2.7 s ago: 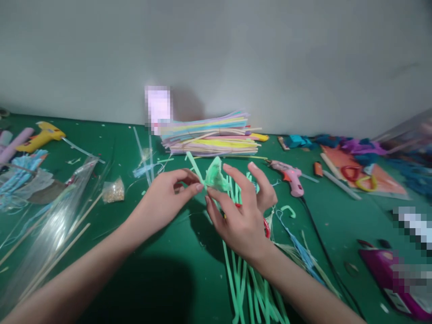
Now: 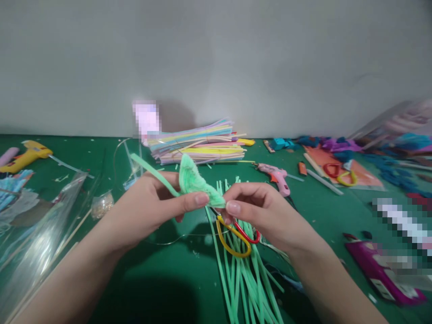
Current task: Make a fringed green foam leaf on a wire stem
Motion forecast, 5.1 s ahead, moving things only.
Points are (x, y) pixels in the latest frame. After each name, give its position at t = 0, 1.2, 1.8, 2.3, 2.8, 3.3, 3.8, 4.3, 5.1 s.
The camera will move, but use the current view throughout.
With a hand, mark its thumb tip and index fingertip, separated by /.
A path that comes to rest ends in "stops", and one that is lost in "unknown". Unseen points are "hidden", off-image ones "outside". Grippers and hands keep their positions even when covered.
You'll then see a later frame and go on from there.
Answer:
green fuzzy leaf on wire stem: (196, 183) (186, 186) (186, 188) (205, 174) (207, 177) (219, 187) (217, 194) (231, 228) (229, 216)
left hand: (211, 196)/(195, 210) (212, 200)/(201, 210) (212, 204)/(201, 210) (200, 187)/(196, 197) (199, 182)/(198, 197) (207, 192)/(202, 203) (208, 196)/(203, 204) (219, 213)/(215, 222) (218, 205)/(217, 212)
right hand: (223, 209)/(223, 209) (220, 195)/(213, 202) (212, 211)/(214, 207) (225, 182)/(228, 190) (221, 191)/(225, 199) (216, 202)/(220, 207) (213, 211)/(215, 214) (229, 222)/(224, 204) (217, 213)/(221, 192)

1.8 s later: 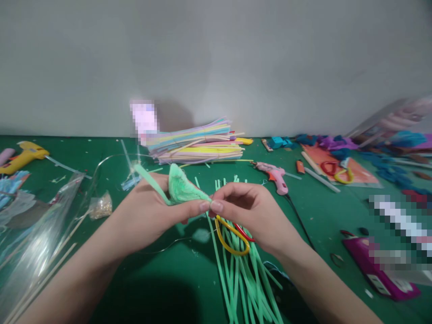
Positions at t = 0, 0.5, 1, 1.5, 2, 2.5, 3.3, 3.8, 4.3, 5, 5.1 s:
green fuzzy leaf on wire stem: (184, 187) (202, 173) (205, 175) (216, 186) (215, 192) (228, 226) (226, 214) (227, 215) (226, 221) (212, 223) (211, 222)
left hand: (210, 203)/(198, 209) (198, 185)/(194, 195) (196, 181)/(195, 195) (204, 190)/(199, 202) (206, 194)/(201, 202) (216, 211)/(212, 221) (215, 203)/(214, 210) (215, 211)/(219, 219) (217, 214)/(218, 220) (216, 200)/(205, 221) (214, 201)/(206, 221)
right hand: (209, 209)/(212, 205) (222, 180)/(225, 188) (218, 189)/(222, 197) (214, 200)/(217, 206) (210, 209)/(213, 212) (226, 220)/(221, 202) (214, 211)/(218, 190) (214, 214)/(220, 193) (231, 199)/(236, 196) (228, 203)/(217, 200) (226, 206)/(213, 199)

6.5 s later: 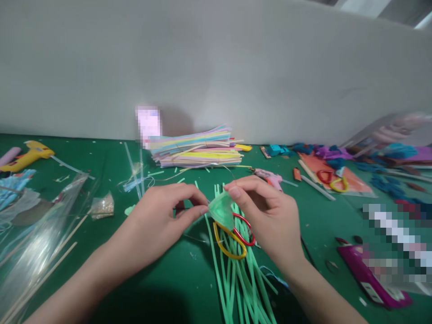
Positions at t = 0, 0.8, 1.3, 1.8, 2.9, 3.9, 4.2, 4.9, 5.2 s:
green fuzzy leaf on wire stem: (222, 212) (223, 212) (218, 197) (215, 185) (215, 185) (207, 178) (208, 180) (213, 181) (210, 183)
left hand: (208, 208)/(205, 213) (210, 208)/(208, 216) (214, 199)/(206, 207) (215, 192)/(208, 201) (212, 188)/(208, 199) (203, 180)/(196, 189) (204, 188)/(199, 195) (213, 192)/(210, 194) (210, 197)/(205, 186)
right hand: (230, 187)/(228, 192) (225, 192)/(223, 197) (228, 186)/(222, 202) (217, 199)/(216, 207) (215, 194)/(214, 203) (237, 179)/(228, 198) (231, 188)/(228, 200) (235, 188)/(235, 209) (227, 195)/(227, 213)

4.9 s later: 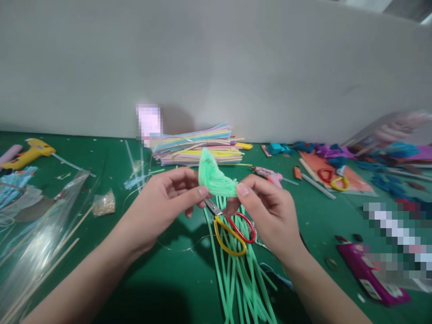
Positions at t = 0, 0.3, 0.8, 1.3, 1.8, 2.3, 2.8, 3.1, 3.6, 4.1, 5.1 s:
green fuzzy leaf on wire stem: (214, 178) (211, 180) (211, 179) (217, 184) (213, 182) (188, 156) (233, 183) (240, 180) (223, 192) (217, 192) (215, 195)
left hand: (214, 189)/(211, 190) (211, 194)/(206, 183) (207, 183)/(202, 196) (213, 193)/(207, 203) (217, 199)/(207, 194) (184, 173)/(187, 163) (191, 197)/(211, 189) (197, 203)/(210, 203) (205, 204)/(202, 225) (211, 223)/(201, 234) (208, 216)/(214, 230)
right hand: (236, 184)/(235, 206) (228, 192)/(227, 210) (232, 185)/(229, 202) (222, 200)/(220, 186) (224, 204)/(215, 195) (243, 179)/(237, 165) (229, 188)/(221, 191) (240, 189)/(231, 195) (237, 184)/(217, 207) (241, 181)/(219, 217) (233, 189)/(217, 216)

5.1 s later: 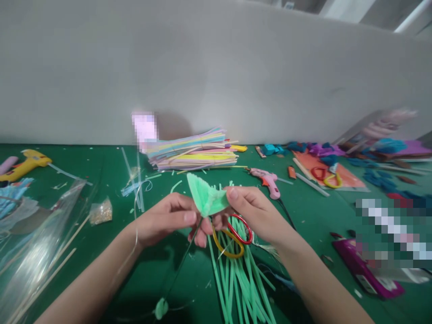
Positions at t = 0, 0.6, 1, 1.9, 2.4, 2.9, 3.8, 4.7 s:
green fuzzy leaf on wire stem: (207, 198) (200, 181) (204, 183) (189, 191) (200, 196) (202, 195) (187, 188) (175, 203)
left hand: (200, 219)/(208, 232) (202, 202)/(198, 210) (204, 209)/(204, 213) (178, 182)/(164, 204) (191, 194)/(174, 218) (193, 204)/(181, 219) (182, 186)/(171, 202) (171, 201)/(167, 203)
right hand: (224, 192)/(210, 218) (243, 170)/(210, 187) (227, 184)/(221, 186) (210, 194)/(217, 173) (202, 213)/(210, 209) (204, 211)/(207, 214) (185, 222)/(197, 226) (195, 221)/(205, 216)

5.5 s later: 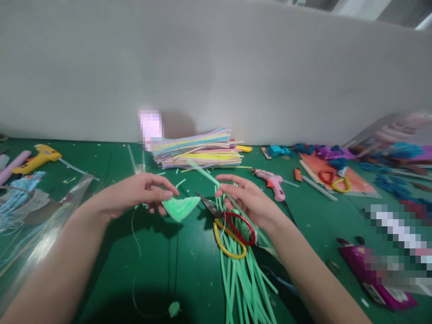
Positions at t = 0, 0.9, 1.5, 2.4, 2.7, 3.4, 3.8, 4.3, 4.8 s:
green fuzzy leaf on wire stem: (180, 208) (187, 221) (184, 220) (185, 222) (182, 218) (178, 217) (181, 215) (179, 217) (178, 220)
long green pipe cleaner: (247, 220) (254, 205) (244, 217) (225, 228) (213, 222) (204, 206) (195, 208) (190, 199) (191, 194)
left hand: (175, 196)/(178, 197) (173, 217)/(175, 221) (173, 230)/(178, 228) (164, 231)/(170, 230) (169, 229)/(172, 230) (173, 222)/(174, 224) (177, 217)/(178, 219) (177, 217)/(175, 216) (179, 218)/(182, 213)
right hand: (220, 185)/(217, 180) (226, 213)/(224, 217) (217, 223)/(218, 227) (202, 231)/(204, 237) (199, 227)/(198, 234) (190, 222)/(183, 231) (184, 224)/(181, 231) (181, 227)/(180, 232) (177, 224)/(180, 228)

